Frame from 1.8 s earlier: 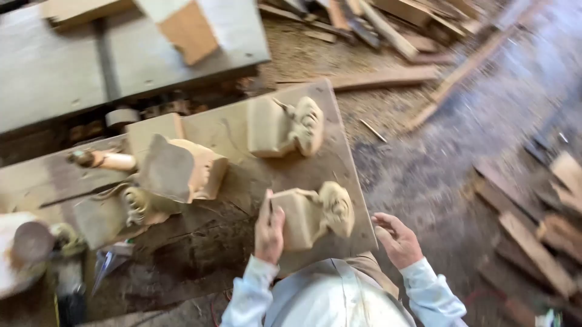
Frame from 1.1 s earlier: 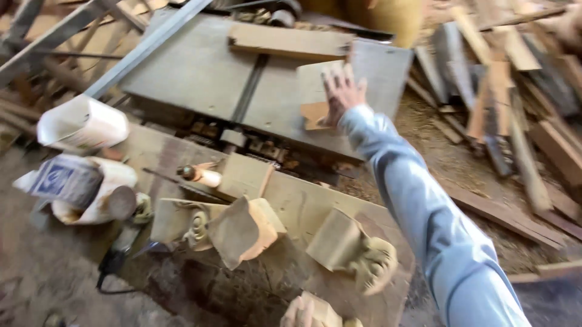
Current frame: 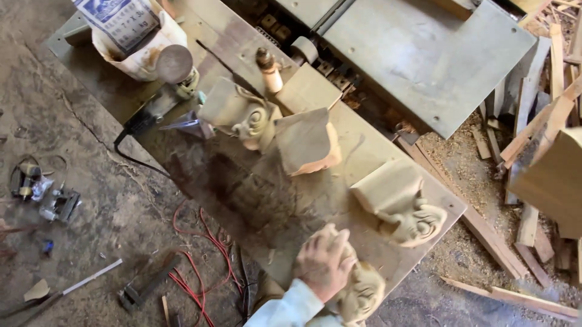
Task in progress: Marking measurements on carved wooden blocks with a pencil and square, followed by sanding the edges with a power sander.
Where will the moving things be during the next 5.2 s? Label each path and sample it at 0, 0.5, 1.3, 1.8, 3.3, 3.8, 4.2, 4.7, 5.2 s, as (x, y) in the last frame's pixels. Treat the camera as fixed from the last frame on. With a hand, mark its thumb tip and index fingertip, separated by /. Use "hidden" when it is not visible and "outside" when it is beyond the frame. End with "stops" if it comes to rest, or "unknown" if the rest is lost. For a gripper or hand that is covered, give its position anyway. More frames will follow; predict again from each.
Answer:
carved wooden block with scroll pattern: (417, 147) (288, 326) (227, 216) (238, 205) (234, 234) (286, 187) (282, 194) (282, 202) (274, 187)
left hand: (352, 259)/(346, 232) (244, 263)/(297, 257) (211, 191)/(231, 188) (225, 191)/(241, 191) (217, 230)/(219, 193) (261, 195)/(259, 161) (221, 202)/(229, 190) (185, 115)/(191, 109) (184, 87)/(187, 84)

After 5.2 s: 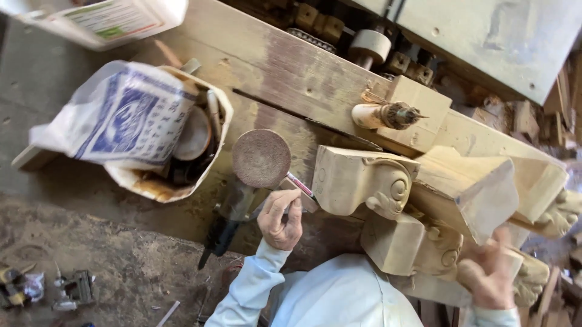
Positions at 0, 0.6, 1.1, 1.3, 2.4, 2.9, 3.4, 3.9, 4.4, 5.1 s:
carved wooden block with scroll pattern: (364, 183) (359, 182) (388, 229) (399, 298) (396, 293) (367, 268) (356, 261) (364, 266) (362, 260) (388, 281)
left hand: (297, 199)/(298, 193) (329, 173)/(328, 144) (341, 270)/(343, 211) outside/(355, 280) (384, 325)/(366, 256) (327, 280)/(324, 248) (308, 272)/(307, 237) (320, 286)/(321, 243) (322, 277)/(312, 233) (381, 311)/(366, 269)
right hand: (464, 264)/(478, 236) (367, 202)/(365, 153) (402, 239)/(389, 229) (419, 325)/(413, 312) outside/(445, 276) (421, 312)/(448, 269) (420, 310)/(444, 266) (434, 326)/(439, 258) (423, 301)/(443, 260) (390, 306)/(392, 255)

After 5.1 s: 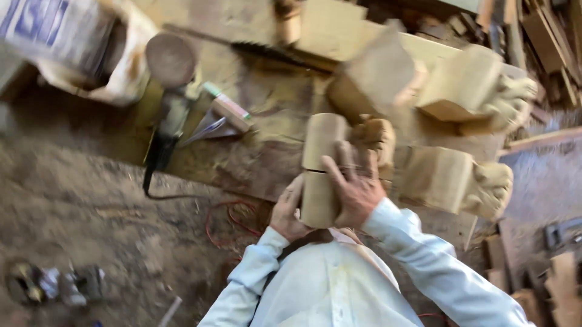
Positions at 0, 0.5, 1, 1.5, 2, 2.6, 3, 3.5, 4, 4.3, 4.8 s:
blue and white pen: (204, 132) (204, 132) (204, 132) (204, 132) (204, 132) (204, 132) (204, 132) (204, 132) (204, 132) (213, 128) (295, 179)
left hand: (325, 227)/(301, 178) (288, 205)/(297, 180) (292, 182)/(297, 162) (320, 193)/(294, 154) (326, 212)/(302, 161) (323, 214)/(296, 161) (300, 225)/(284, 176) (294, 213)/(289, 180) (248, 162)/(250, 150) (211, 130)/(211, 116) (296, 194)/(299, 186)
right hand: (338, 225)/(323, 158) (346, 226)/(324, 159) (341, 222)/(323, 162) (330, 230)/(325, 162) (367, 192)/(386, 166) (360, 189)/(365, 182) (321, 236)/(339, 162) (339, 218)/(329, 164) stops

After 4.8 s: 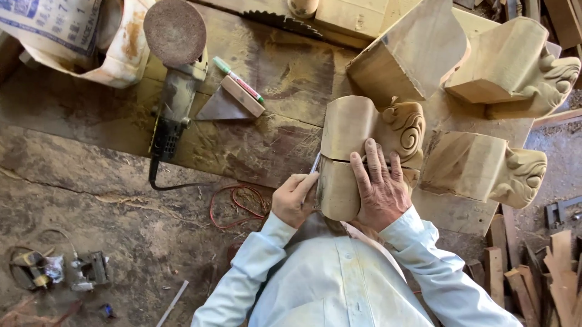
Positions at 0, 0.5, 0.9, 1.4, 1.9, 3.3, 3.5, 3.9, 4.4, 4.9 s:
carved wooden block with scroll pattern: (372, 130) (372, 130) (372, 130) (372, 130) (372, 130) (372, 130) (372, 130) (372, 130) (370, 139) (386, 174)
carved wooden block with scroll pattern: (357, 190) (359, 189) (360, 190) (359, 190) (362, 191) (365, 187) (344, 198) (260, 175) (259, 178) (271, 142)
blue and white pen: (314, 167) (317, 170) (319, 171) (325, 179) (323, 181) (314, 192) (288, 192) (198, 124) (190, 172) (243, 150)
left hand: (316, 183)/(320, 175) (318, 190)/(323, 175) (319, 193)/(325, 177) (318, 208)/(329, 192) (316, 199)/(325, 188) (338, 204)/(324, 190) (303, 210)/(298, 198) (215, 140)/(209, 130) (222, 178)/(202, 169) (290, 174)/(259, 156)
right hand: (359, 205)/(354, 153) (362, 205)/(353, 151) (365, 203)/(353, 151) (362, 204)/(354, 152) (364, 205)/(354, 152) (384, 201)/(389, 197) (355, 231)/(359, 238) (335, 206)/(339, 175) (389, 181)/(393, 118) (420, 188)/(405, 161)

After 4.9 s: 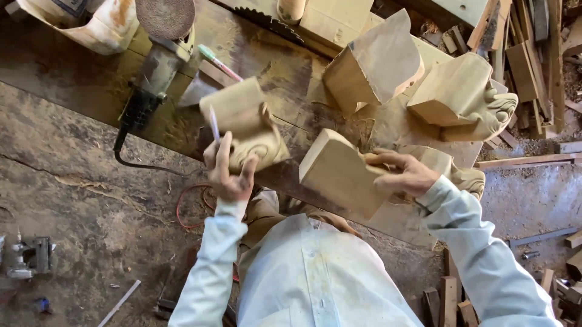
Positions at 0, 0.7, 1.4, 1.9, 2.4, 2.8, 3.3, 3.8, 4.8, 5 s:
carved wooden block with scroll pattern: (244, 127) (255, 106) stops
blue and white pen: (215, 127) (184, 76) (156, 75) (268, 156) (290, 194) (288, 186) (287, 185) (290, 185) (279, 216) (276, 210)
triangular metal square with wooden handle: (206, 84) (202, 83) (208, 69) (345, 191) (334, 195) (330, 187) (328, 183) stops
left hand: (256, 156)/(229, 135) (216, 113)/(197, 84) (195, 95)/(198, 92) (305, 168)/(303, 162) (320, 214)/(314, 207) (315, 204)/(314, 197) (315, 204)/(313, 197) (316, 204)/(312, 197) (304, 241)/(297, 204) (298, 226)/(298, 200)
right hand: (374, 187)/(365, 163) (338, 210)/(341, 149) (338, 209)/(351, 147) (346, 207)/(341, 182) (333, 222)/(332, 186) (332, 213)/(327, 179) (333, 213)/(323, 177) (332, 213)/(322, 178) (325, 212)/(326, 181) (323, 216)/(325, 180)

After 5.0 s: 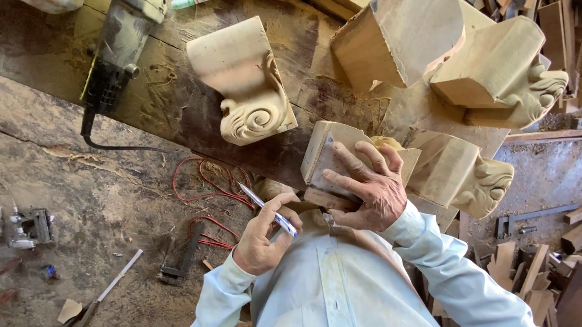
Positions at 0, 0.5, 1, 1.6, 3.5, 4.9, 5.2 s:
blue and white pen: (268, 210) (282, 194) (282, 193) (263, 210) hidden (166, 80) (166, 80)
triangular metal square with wooden handle: (329, 176) (329, 177) (329, 176) (302, 197) hidden (195, 107) (195, 107)
power sander with round disc: (121, 38) (121, 38) (121, 38) (121, 38) (186, 143) (392, 201) (374, 195)
left hand: (292, 228)/(293, 198) (317, 202)/(303, 182) (309, 197)/(297, 175) (284, 212)/(274, 192) (191, 184)/(194, 174) (316, 205)/(294, 144) (323, 190)/(331, 118)
right hand: (322, 214)/(326, 175) (332, 210)/(321, 174) (330, 209)/(320, 174) (333, 207)/(346, 160) (276, 264)/(283, 190) (380, 239)/(399, 226) (368, 235)/(392, 198)

